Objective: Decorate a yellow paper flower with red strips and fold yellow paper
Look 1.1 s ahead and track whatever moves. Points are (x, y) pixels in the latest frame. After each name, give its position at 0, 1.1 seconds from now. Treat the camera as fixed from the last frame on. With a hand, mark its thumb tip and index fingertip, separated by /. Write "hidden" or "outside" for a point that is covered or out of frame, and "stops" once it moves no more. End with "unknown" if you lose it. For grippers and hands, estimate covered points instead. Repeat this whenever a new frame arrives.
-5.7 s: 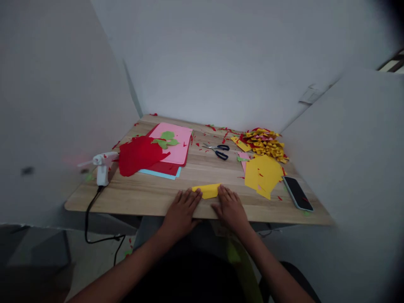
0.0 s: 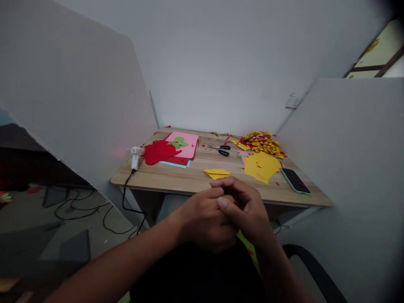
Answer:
left hand: (237, 224)/(227, 230) (248, 237)/(239, 243)
right hand: (218, 200)/(213, 186) (224, 207)/(222, 201)

